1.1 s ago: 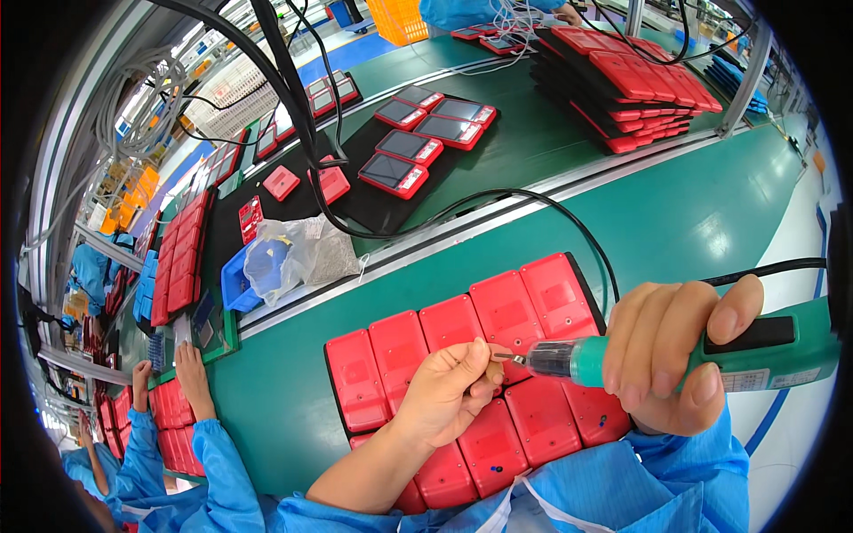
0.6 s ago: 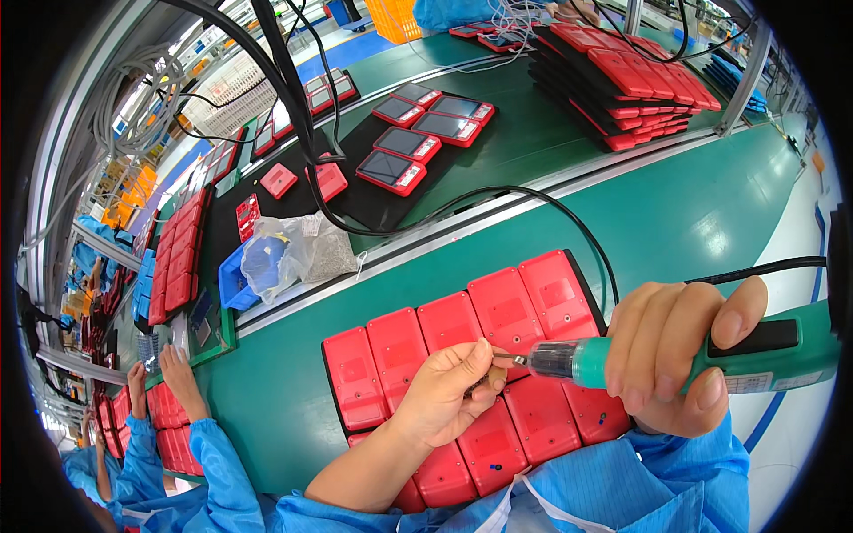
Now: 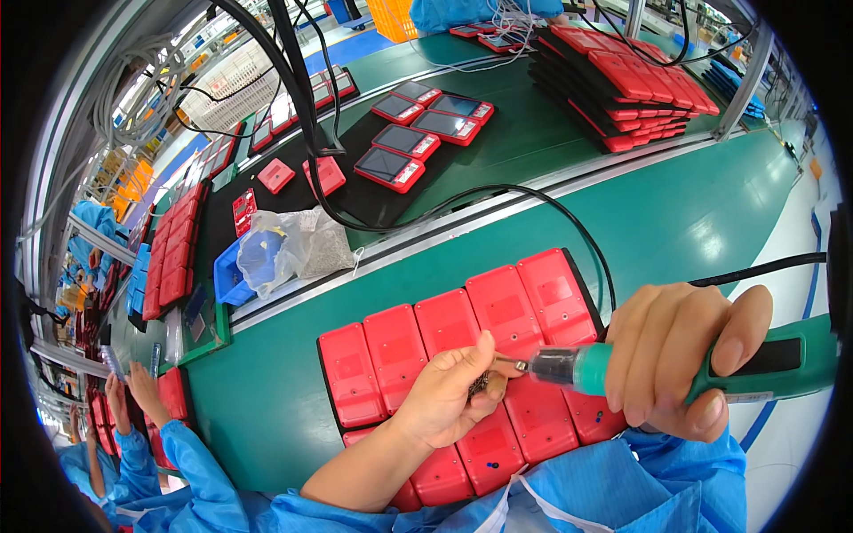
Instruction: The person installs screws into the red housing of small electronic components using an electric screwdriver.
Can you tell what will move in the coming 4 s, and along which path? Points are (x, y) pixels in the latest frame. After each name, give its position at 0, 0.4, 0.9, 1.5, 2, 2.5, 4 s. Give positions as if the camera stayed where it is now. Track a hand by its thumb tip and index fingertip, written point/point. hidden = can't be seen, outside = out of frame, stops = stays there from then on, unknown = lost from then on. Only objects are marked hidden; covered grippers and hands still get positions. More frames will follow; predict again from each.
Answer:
green electric screwdriver: (709, 366) (640, 273) (611, 328) (602, 314) (591, 286) (564, 216) (721, 332)
handful of small dark screws: (478, 382) (434, 360) (433, 357) (431, 358) (431, 357) (438, 352) hidden
left hand: (484, 338)/(512, 365) (432, 318)/(456, 311) (430, 317)/(451, 306) (426, 312)/(450, 311) (427, 313)/(447, 313) (436, 310)/(452, 313) (484, 342)/(499, 351)
right hand: (716, 415)/(734, 343) (569, 284)/(593, 240) (542, 339)/(567, 304) (539, 336)/(560, 292) (526, 319)/(529, 270) (481, 260)/(494, 233) (734, 336)/(732, 288)

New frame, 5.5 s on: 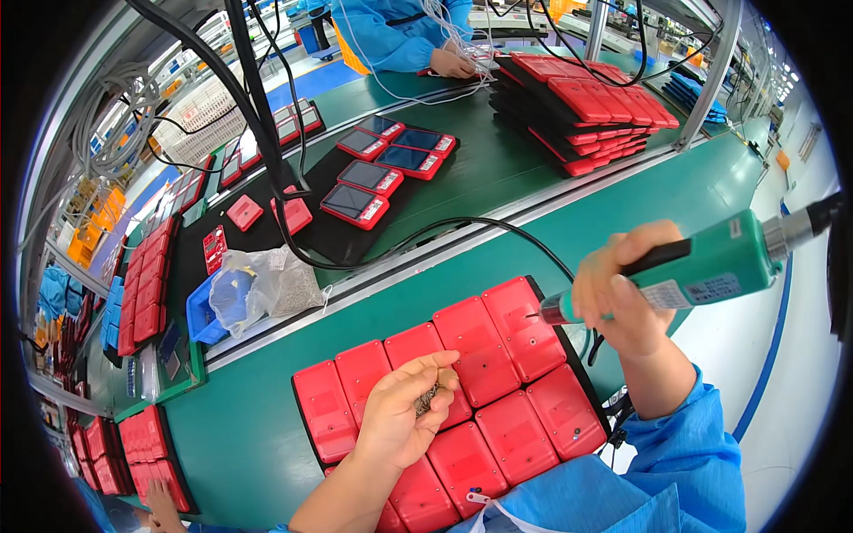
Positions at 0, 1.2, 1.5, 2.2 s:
green electric screwdriver: (666, 277) (593, 213) (635, 289) (689, 398)
handful of small dark screws: (426, 398) (438, 403) (448, 413) (459, 416)
left hand: (432, 366)/(451, 357) (442, 364)/(459, 361) (452, 367)/(473, 376) (461, 368)/(482, 397)
right hand: (614, 280)/(633, 248) (527, 243)/(539, 231) (575, 288)/(588, 268) (687, 431)/(707, 369)

